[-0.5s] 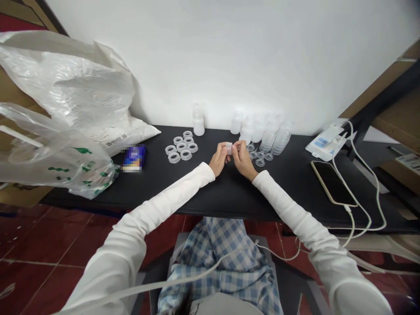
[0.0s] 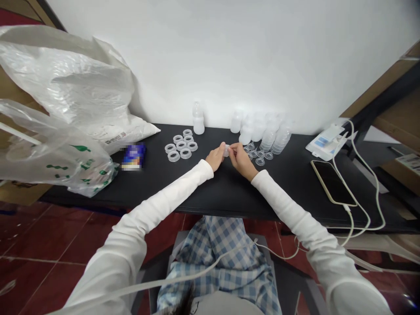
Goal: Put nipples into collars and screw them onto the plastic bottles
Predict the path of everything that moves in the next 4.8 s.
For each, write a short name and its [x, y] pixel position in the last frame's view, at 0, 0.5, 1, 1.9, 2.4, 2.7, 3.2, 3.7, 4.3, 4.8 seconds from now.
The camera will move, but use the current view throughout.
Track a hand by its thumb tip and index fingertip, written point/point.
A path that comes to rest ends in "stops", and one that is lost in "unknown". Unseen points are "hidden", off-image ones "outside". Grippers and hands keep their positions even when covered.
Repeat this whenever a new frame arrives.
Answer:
frosted plastic bottle: [199, 123] [199, 123] [199, 123] [201, 123] [226, 139] [223, 146] [215, 141] [214, 141] [222, 142] [223, 145]
translucent screw collar: [226, 151] [206, 146] [201, 154] [196, 152] [193, 151] stops
translucent screw collar: [198, 113] [198, 113] [198, 113] [223, 128] [238, 137] [237, 143] [226, 132] [225, 131] [239, 143] [238, 147]
clear silicone nipple: [230, 150] [256, 144] [271, 163] stops
clear silicone nipple: [198, 107] [198, 107] [198, 107] [226, 125] [244, 136] [243, 141] [231, 128] [230, 126] hidden hidden
clear bottle cap: [198, 106] [198, 106] [198, 106] hidden hidden [245, 141] [283, 119] [273, 130] [272, 126] [272, 126]
left hand: [224, 140]/[224, 158] [210, 138]/[206, 150] [201, 158]/[198, 148] [206, 147]/[198, 138] [227, 145]/[223, 135] [216, 134]/[218, 141] [210, 137]/[219, 140] [209, 137]/[218, 139] [224, 145]/[219, 138] [218, 135]/[217, 139]
right hand: [227, 150]/[227, 151] [253, 144]/[253, 139] [271, 160]/[271, 158] [199, 115]/[201, 106] unknown

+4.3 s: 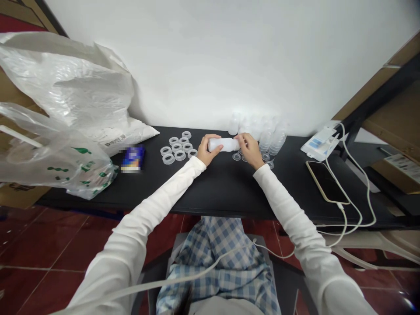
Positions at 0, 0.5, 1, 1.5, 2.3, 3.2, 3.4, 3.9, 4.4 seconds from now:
frosted plastic bottle: [221, 144] [222, 147] [218, 145] [220, 145] [228, 133] [233, 132] stops
translucent screw collar: [237, 144] [237, 149] [232, 141] [233, 144] [258, 140] [227, 145] [226, 144] [224, 149] [210, 145]
clear silicone nipple: hidden hidden [237, 139] [239, 144] hidden [230, 146] [229, 146] [228, 150] [228, 145]
left hand: [223, 147]/[218, 140] [217, 137]/[216, 141] [208, 138]/[211, 142] [208, 134]/[211, 141] [230, 140]/[225, 131] [226, 148]/[229, 137] [222, 142]/[230, 136] [222, 140]/[223, 148] [209, 137]/[209, 145]
right hand: [240, 135]/[234, 139] [236, 143]/[234, 146] [229, 149]/[230, 136] [232, 148]/[232, 142] [249, 134]/[257, 125] [233, 144]/[230, 144] [228, 147]/[229, 142] [225, 148]/[226, 147] [230, 148]/[226, 145]

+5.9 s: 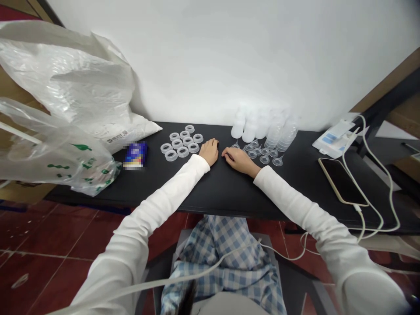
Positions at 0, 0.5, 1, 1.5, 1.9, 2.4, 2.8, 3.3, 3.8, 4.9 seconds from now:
translucent screw collar: [198, 138] [198, 138] [209, 139] [221, 141] [231, 145] [230, 144] [230, 147] [229, 149] [229, 145] [229, 145]
clear silicone nipple: [236, 145] [233, 147] [230, 148] [227, 149] [232, 145] [232, 145] [231, 146] [230, 148] [230, 144] [230, 144]
left hand: [215, 148]/[218, 143] [214, 146]/[214, 138] [218, 148]/[220, 143] [216, 133]/[217, 140] [230, 140]/[229, 141] [232, 144]/[230, 140] [233, 145]/[230, 143] [233, 146]/[230, 146] [233, 146]/[227, 142] [232, 144]/[226, 142]
right hand: [225, 155]/[222, 157] [230, 151]/[228, 151] [232, 151]/[229, 145] [228, 147]/[227, 145] [232, 143]/[237, 143] [233, 143]/[235, 141] [231, 145]/[230, 143] [229, 147]/[232, 147] [230, 145]/[230, 142] [231, 144]/[228, 139]

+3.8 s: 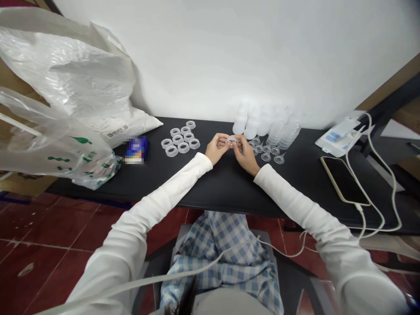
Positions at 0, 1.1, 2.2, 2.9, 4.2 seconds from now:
frosted plastic bottle: [240, 123] [240, 123] [240, 123] [240, 123] [224, 135]
translucent screw collar: [231, 142] [231, 141] [231, 140] [231, 141] [244, 132]
clear silicone nipple: [232, 141] [232, 140] [232, 140] [233, 140] [250, 132]
left hand: [234, 143]/[229, 138] [234, 140]/[228, 139] [235, 144]/[227, 138] [232, 141]/[226, 138] [222, 137]/[216, 127]
right hand: [232, 141]/[231, 139] [233, 140]/[229, 135] [231, 143]/[230, 136] [233, 145]/[230, 134] [250, 130]/[249, 127]

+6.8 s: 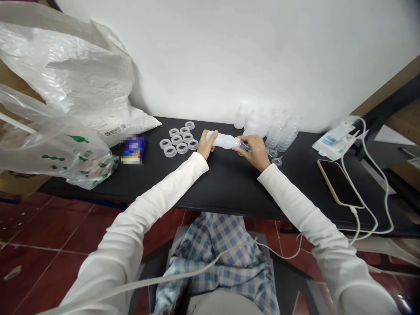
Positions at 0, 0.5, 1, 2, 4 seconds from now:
translucent screw collar: [236, 143] [236, 143] [239, 140] [246, 134] [245, 142]
clear silicone nipple: [242, 144] [242, 145] [245, 143] [252, 133] [251, 142]
left hand: [218, 128]/[213, 136] [217, 127]/[212, 136] [220, 131]/[218, 126] [228, 143]/[218, 127] [231, 145]/[225, 132]
right hand: [234, 147]/[237, 139] [233, 149]/[234, 134] [235, 145]/[239, 136] [258, 126]/[250, 127] unknown

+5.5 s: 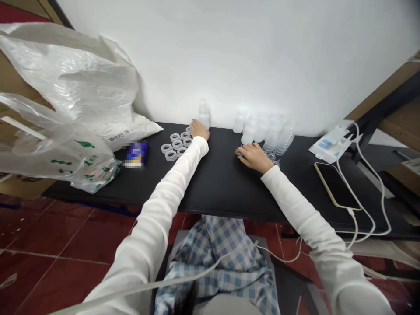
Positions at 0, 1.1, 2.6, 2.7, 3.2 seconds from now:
right hand: [239, 155]/[238, 154] [238, 146]/[237, 145] [232, 148]/[235, 150] stops

